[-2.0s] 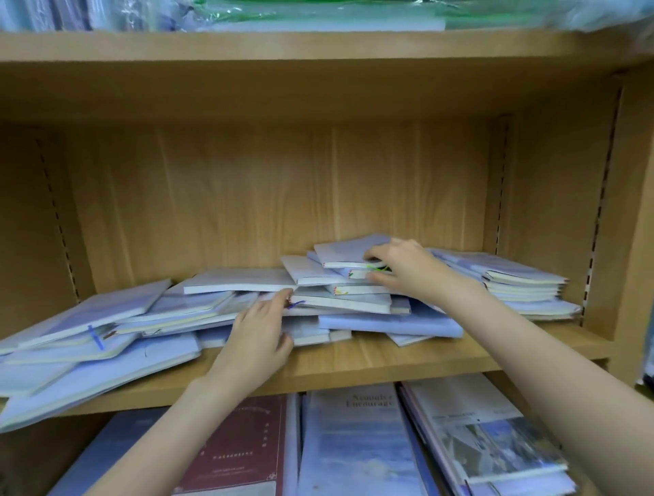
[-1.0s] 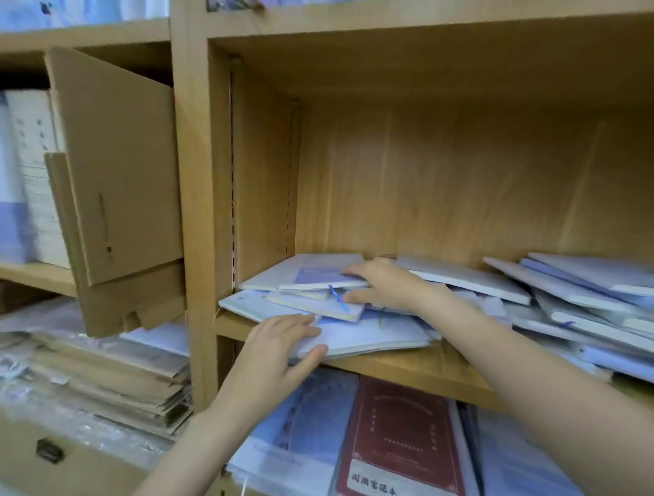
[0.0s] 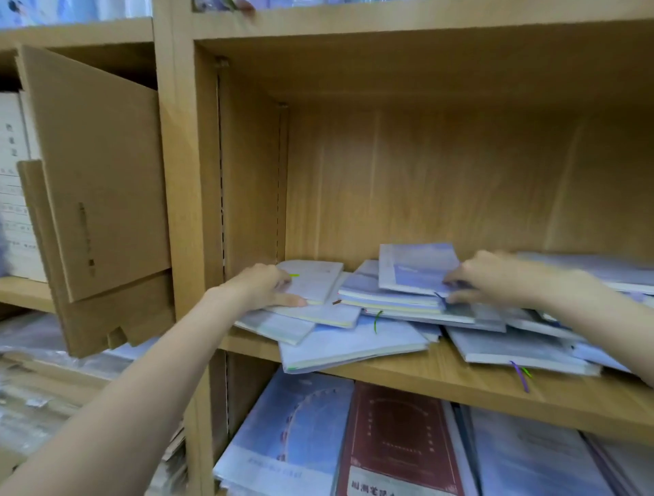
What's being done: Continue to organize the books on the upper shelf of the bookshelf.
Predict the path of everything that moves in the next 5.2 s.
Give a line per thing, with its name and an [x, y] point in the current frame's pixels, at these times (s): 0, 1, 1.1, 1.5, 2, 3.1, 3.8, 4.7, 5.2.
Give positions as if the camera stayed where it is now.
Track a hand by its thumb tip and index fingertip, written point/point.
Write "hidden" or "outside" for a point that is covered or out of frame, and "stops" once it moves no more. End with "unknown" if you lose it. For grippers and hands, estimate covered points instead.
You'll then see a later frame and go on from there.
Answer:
thin lavender notebook with pink sticker: [307, 280] [413, 162] [393, 179] [328, 293] [335, 295] outside outside outside outside
thin lavender notebook with yellowish page edges: [332, 307] [322, 265] [330, 291] [286, 322] [282, 320] outside outside hidden hidden
left hand: [306, 301]/[289, 282] [284, 265]/[291, 257] [310, 312]/[315, 303] [261, 343]/[258, 302] [254, 307]/[265, 311] outside outside [596, 318]/[575, 292] [385, 336]/[359, 309]
right hand: [442, 294]/[452, 288] [461, 123]/[450, 135] [430, 156]/[420, 158] [341, 321]/[333, 312] [363, 304]/[376, 285] outside outside outside [486, 293]/[471, 268]

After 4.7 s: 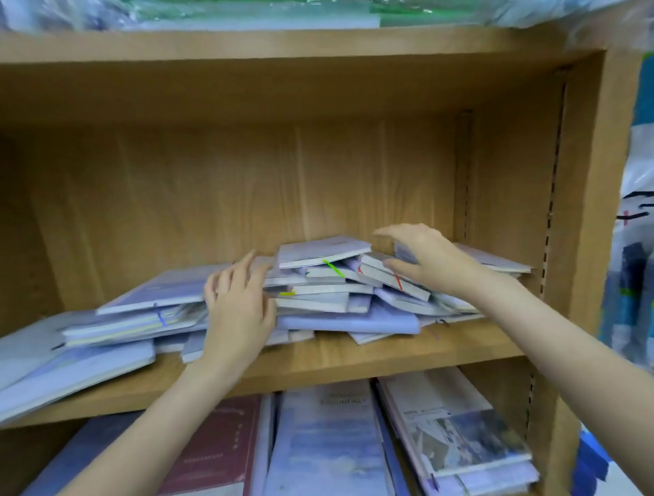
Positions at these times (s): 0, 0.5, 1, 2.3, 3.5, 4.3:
pale green notebook: [31, 348] [31, 348] [31, 348] [91, 195] [155, 290] [155, 290]
large white notebook with blue picture: [77, 373] [77, 373] [77, 373] [77, 373] [56, 350] outside
left hand: [264, 296]/[268, 276] [63, 369]/[72, 344] outside outside outside outside
right hand: [379, 254]/[368, 223] [168, 299]/[169, 277] outside [109, 196]/[116, 189] [54, 352]/[34, 335] outside

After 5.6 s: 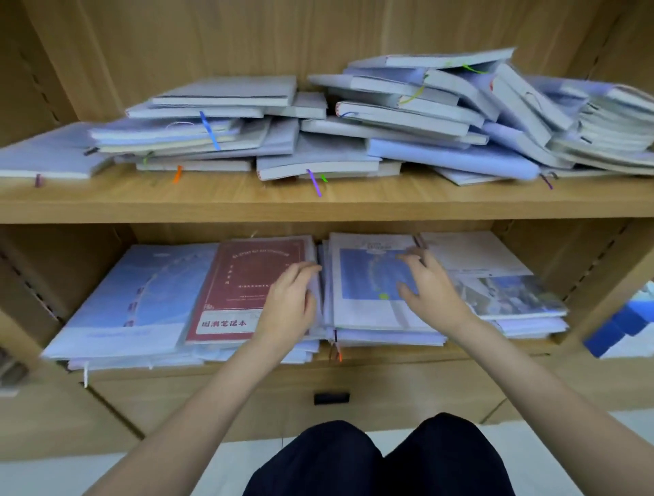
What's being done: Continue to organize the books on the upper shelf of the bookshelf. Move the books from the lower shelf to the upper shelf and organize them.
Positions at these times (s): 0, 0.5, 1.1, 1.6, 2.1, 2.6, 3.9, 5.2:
blue sky notebook with cursive lettering: [163, 130] [163, 130] [163, 130] [159, 121] outside outside outside outside
left hand: [305, 289]/[319, 265] [87, 207]/[99, 164] [122, 148]/[94, 108] [114, 118]/[112, 121] outside outside [459, 67]/[483, 52] [282, 160]/[284, 120]
right hand: [399, 280]/[395, 256] [230, 162]/[229, 125] [214, 113]/[245, 90] [202, 121]/[232, 82] [174, 103]/[201, 84] outside [593, 59]/[583, 47] [425, 143]/[452, 70]

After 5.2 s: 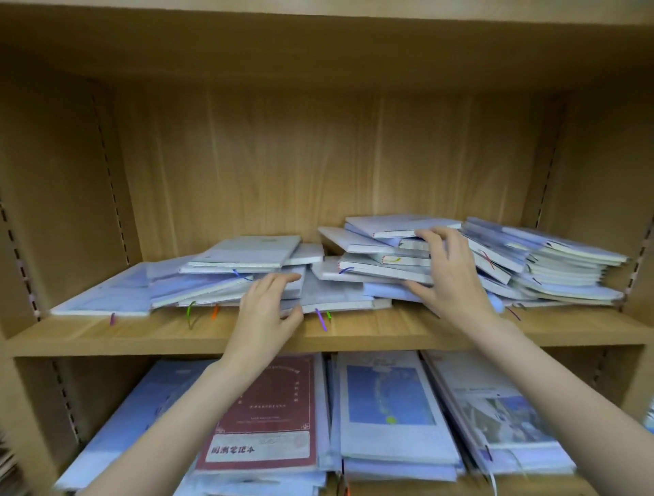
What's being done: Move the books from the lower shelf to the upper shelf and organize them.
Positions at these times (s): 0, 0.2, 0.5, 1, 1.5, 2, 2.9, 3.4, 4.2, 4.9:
pale green notebook: [248, 251] [248, 251] [248, 251] [248, 251] [248, 251] [243, 249] [215, 257] [192, 264] stops
blue and lavender landscape notebook: [189, 280] [189, 280] [189, 280] [189, 280] [189, 280] [189, 280] [194, 243] [229, 196] [262, 243] [168, 231]
pale landscape notebook with green ribbon: [225, 296] [225, 296] [225, 296] [225, 296] [225, 296] [225, 296] [225, 296] [225, 296] [223, 268] [130, 299]
left hand: [297, 302]/[300, 273] [325, 287]/[324, 259] [343, 284]/[345, 251] [272, 293]/[277, 261] [152, 327]/[159, 298] [106, 343]/[121, 331] [111, 330]/[127, 308] [180, 310]/[184, 290] [191, 269]/[190, 267] [66, 317]/[82, 319]
right hand: [408, 285]/[420, 237] [416, 290]/[417, 261] [415, 285]/[405, 259] [374, 255]/[373, 245] [235, 276]/[238, 252] [257, 260]/[251, 252] [198, 224]/[209, 244] [226, 198]/[223, 193] [286, 249]/[276, 234] [189, 233]/[178, 218]

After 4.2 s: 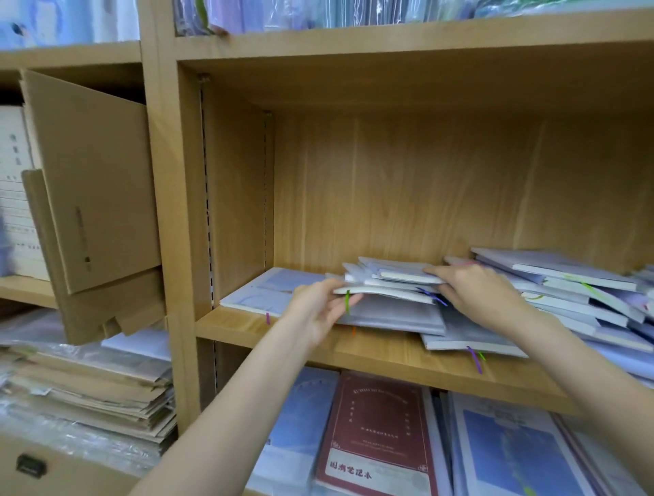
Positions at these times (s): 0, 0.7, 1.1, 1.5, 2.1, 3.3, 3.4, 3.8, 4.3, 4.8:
purple and white notebook with blue ribbon: [399, 283] [399, 283] [399, 283] [399, 283] [399, 283] [399, 283] [399, 283] [399, 283] [399, 283] [366, 307]
pale green notebook: [404, 272] [404, 272] [404, 272] [404, 272] [404, 272] [404, 272] [404, 272] [350, 280] [378, 280] [372, 287]
blue and lavender landscape notebook: [401, 266] [324, 246] [293, 294] [294, 284] [351, 249] [276, 276] [277, 277] [271, 276] stops
pale landscape notebook with green ribbon: [380, 289] [291, 305] [275, 329] [286, 327] [341, 271] [257, 295] stops
left hand: [348, 286]/[349, 283] [244, 312]/[254, 316] [247, 312]/[259, 314] [252, 313]/[258, 301] [240, 302]/[243, 286] [250, 310]/[248, 299] [250, 308]/[247, 299] [252, 310]/[251, 286] [332, 324]/[335, 296] [320, 308]/[329, 302]
right hand: [434, 276]/[420, 260] [351, 251]/[340, 235] [299, 314]/[297, 304] [330, 292]/[333, 280] [370, 252]/[370, 249] [295, 303]/[304, 289] [297, 301]/[306, 289] [337, 282]/[342, 269] [399, 300]/[391, 271] [397, 307]/[393, 282]

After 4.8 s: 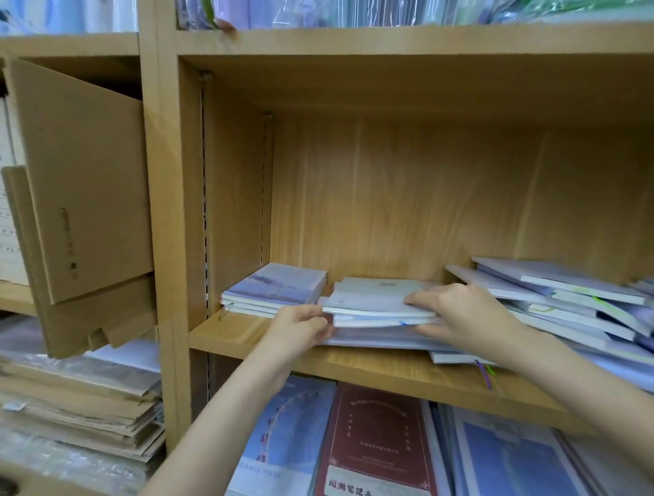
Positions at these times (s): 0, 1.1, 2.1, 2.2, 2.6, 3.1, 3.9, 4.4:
purple and white notebook with blue ribbon: [373, 319] [387, 320] [357, 302] [331, 297] [292, 295] [286, 295] [263, 303] [277, 295]
pale green notebook: [376, 297] [377, 290] [382, 279] [388, 276] [375, 283] [349, 284] [305, 295] [298, 249]
left hand: [323, 319]/[332, 312] [343, 310]/[336, 300] [312, 304]/[305, 283] [296, 297]/[288, 277] [244, 297]/[248, 282] [246, 326]/[240, 293] [254, 334]/[259, 307] [245, 282]/[250, 264]
right hand: [404, 318]/[398, 292] [412, 308]/[421, 308] [405, 284]/[413, 280] [406, 279]/[417, 275] [394, 284]/[407, 280] [376, 297]/[380, 276] [331, 307]/[349, 285] [321, 270]/[336, 243]

